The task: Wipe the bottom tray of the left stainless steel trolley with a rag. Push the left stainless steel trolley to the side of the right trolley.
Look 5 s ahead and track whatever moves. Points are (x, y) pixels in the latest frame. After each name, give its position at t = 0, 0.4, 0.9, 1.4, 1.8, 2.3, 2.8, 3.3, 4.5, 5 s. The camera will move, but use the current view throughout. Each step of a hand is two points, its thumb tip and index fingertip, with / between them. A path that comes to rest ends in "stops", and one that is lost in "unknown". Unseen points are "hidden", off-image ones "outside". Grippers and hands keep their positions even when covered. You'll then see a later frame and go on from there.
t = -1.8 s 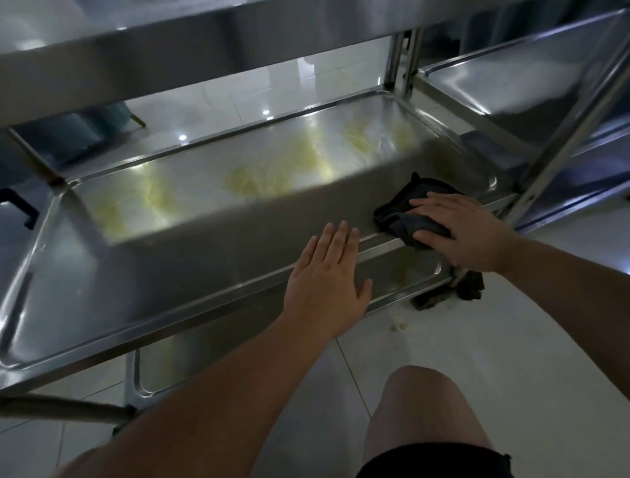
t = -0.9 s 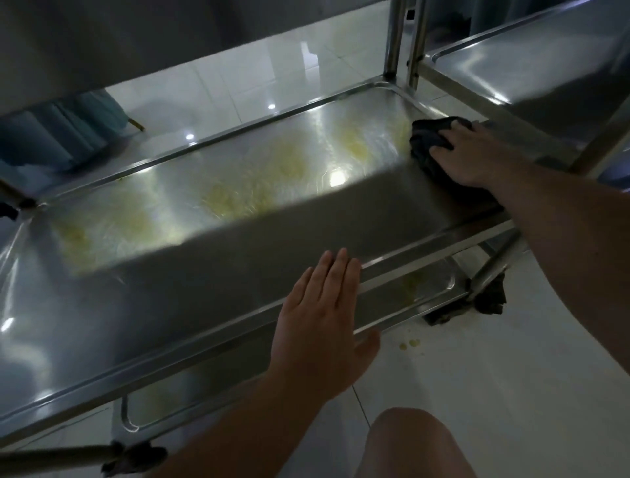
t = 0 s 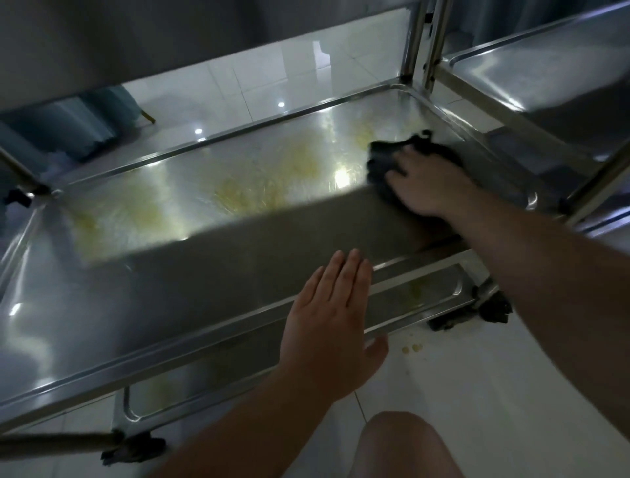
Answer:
dark grey rag: (408, 169) (321, 195) (336, 190) (295, 207) (277, 215) (144, 255) (63, 275) (181, 238) (75, 380) hidden
left hand: (385, 331)/(360, 261) (385, 331)/(364, 253) (167, 307)/(151, 270) (154, 312)/(133, 279) (33, 354)/(13, 329) (22, 363)/(18, 330) outside (6, 354)/(8, 328) (19, 372)/(20, 355) unknown
right hand: (390, 171)/(399, 159) (303, 204)/(307, 181) (309, 195)/(329, 175) (266, 215)/(288, 191) (241, 221)/(272, 197) (106, 271)/(138, 243) (27, 291)/(52, 263) (159, 255)/(175, 228) (86, 405)/(49, 395) unknown

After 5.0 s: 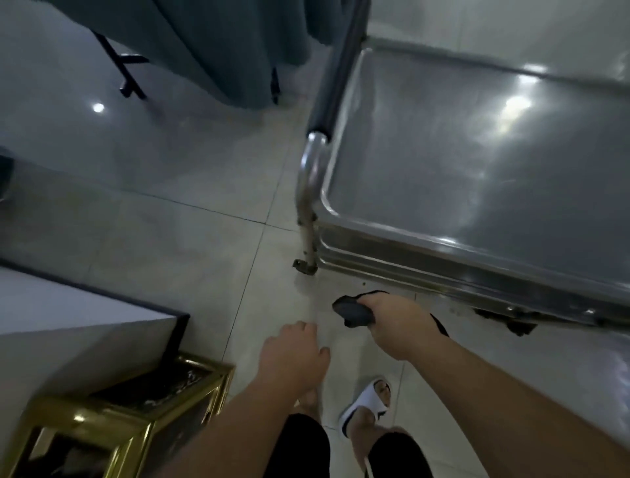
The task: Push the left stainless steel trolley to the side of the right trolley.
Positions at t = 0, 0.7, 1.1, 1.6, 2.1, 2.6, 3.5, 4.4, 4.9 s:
dark grey rag: (362, 309) (116, 220) (32, 100) (21, 8) outside outside outside outside outside
left hand: (325, 345)/(311, 330) (77, 264)/(63, 237) (18, 140)/outside outside outside outside outside outside outside
right hand: (378, 322)/(359, 314) (137, 226)/(126, 217) (55, 102)/(45, 97) (32, 10)/(30, 5) outside outside outside outside outside

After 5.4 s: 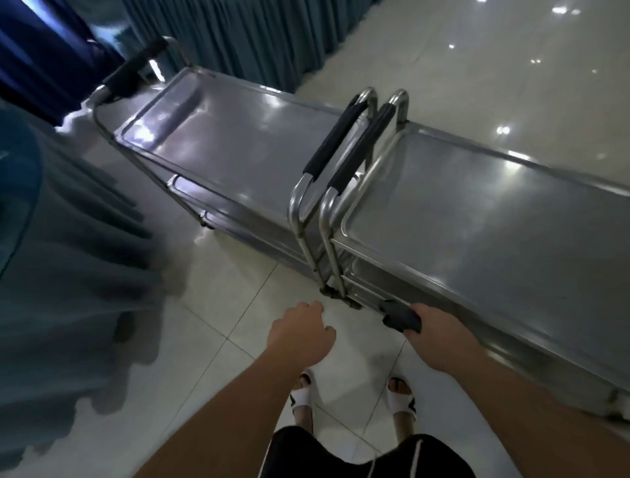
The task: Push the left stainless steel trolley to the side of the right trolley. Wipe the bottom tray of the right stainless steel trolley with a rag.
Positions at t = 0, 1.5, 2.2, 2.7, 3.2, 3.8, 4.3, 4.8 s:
dark grey rag: (402, 315) (363, 264) (363, 263) (398, 221) (358, 259) (368, 237) (367, 274) (416, 302)
left hand: (329, 323)/(321, 306) (343, 256)/(344, 261) (342, 257)/(338, 262) (342, 258)/(336, 263) (342, 258)/(337, 264) (342, 257)/(336, 265) (341, 258)/(341, 260) (367, 305)/(369, 297)
right hand: (406, 326)/(410, 324) (351, 270)/(355, 256) (355, 273)/(356, 259) (385, 222)/(395, 212) (346, 270)/(342, 260) (355, 240)/(360, 227) (355, 284)/(358, 270) (404, 310)/(408, 295)

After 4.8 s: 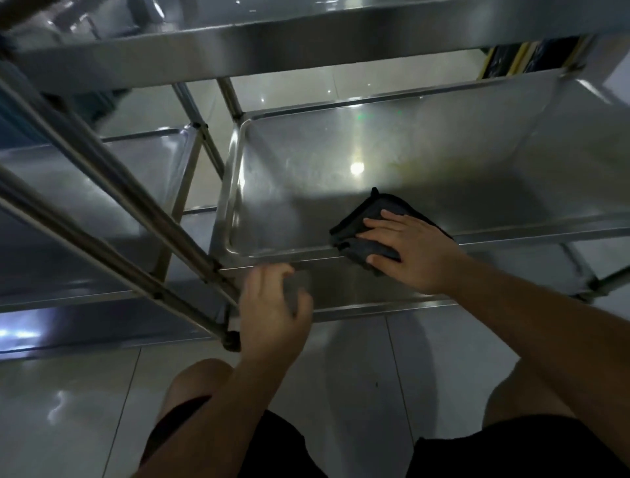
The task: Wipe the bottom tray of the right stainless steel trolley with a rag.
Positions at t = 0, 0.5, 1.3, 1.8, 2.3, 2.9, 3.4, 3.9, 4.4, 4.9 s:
dark grey rag: (379, 229) (480, 220) (616, 203) outside outside (605, 165) (525, 151) (583, 149) (544, 162) (451, 167)
left hand: (299, 290)/(293, 272) (435, 271)/(416, 221) (536, 262)/(521, 205) (514, 273)/(512, 215) (507, 282)/(507, 222) (505, 286)/(503, 223) (509, 286)/(505, 223) (507, 282)/(508, 224) (512, 277)/(519, 213) (378, 214)/(363, 191)
right hand: (370, 255)/(359, 233) (475, 246)/(458, 226) (610, 221)/(599, 201) outside (629, 141)/(627, 125) (595, 179)/(581, 156) (511, 163)/(501, 144) (554, 149)/(562, 135) (524, 165)/(527, 149) (421, 170)/(432, 152)

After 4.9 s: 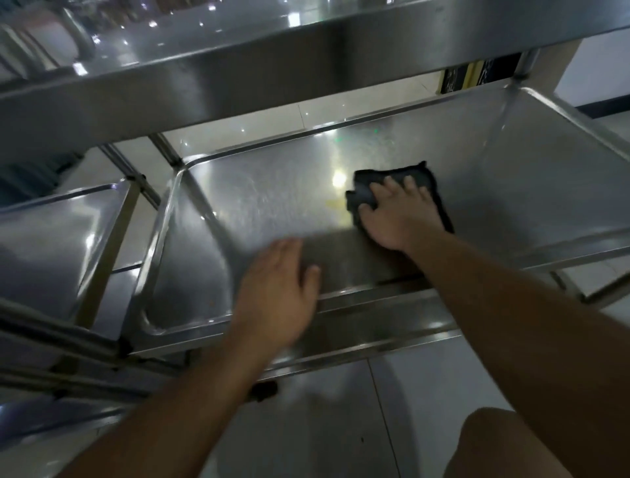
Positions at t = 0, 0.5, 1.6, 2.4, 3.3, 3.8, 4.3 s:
dark grey rag: (396, 197) (493, 175) (284, 213) (440, 213) (322, 365) (332, 341) (279, 320)
left hand: (312, 265)/(297, 237) (259, 267)/(241, 246) (253, 278)/(239, 248) (253, 268)/(242, 245) (247, 268)/(236, 245) (265, 403)/(261, 359) (247, 410)/(238, 380)
right hand: (362, 205)/(375, 182) (459, 177)/(476, 171) (264, 227)/(267, 203) (408, 217)/(423, 196) (323, 391)/(297, 373) (332, 351)/(331, 341) (281, 329)/(282, 319)

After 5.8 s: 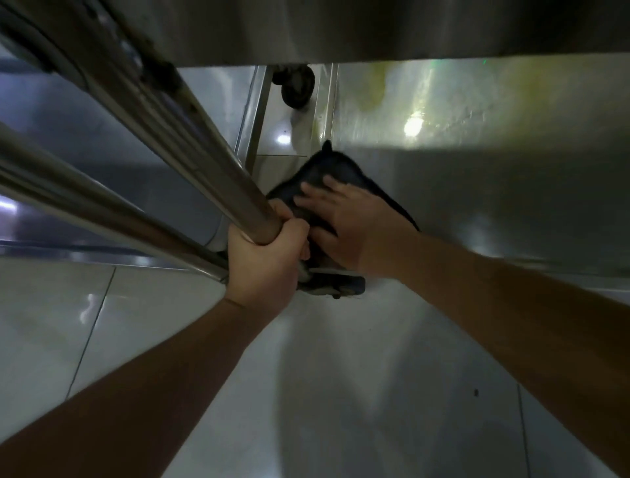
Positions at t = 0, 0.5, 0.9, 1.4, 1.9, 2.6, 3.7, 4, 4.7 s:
dark grey rag: (330, 192) (351, 98) (330, 189) (357, 99) (348, 200) (360, 232) outside outside outside
left hand: (301, 229)/(293, 240) (304, 228)/(290, 241) (302, 231)/(296, 241) (300, 229)/(293, 241) (299, 227)/(291, 240) (295, 221)/(298, 227) (521, 330)/(520, 253) (576, 339)/(601, 256) outside
right hand: (305, 226)/(296, 194) (318, 112)/(329, 87) (299, 222)/(286, 197) (326, 112)/(336, 92) (330, 233)/(319, 199) (343, 276)/(327, 235) outside/(608, 254) outside outside

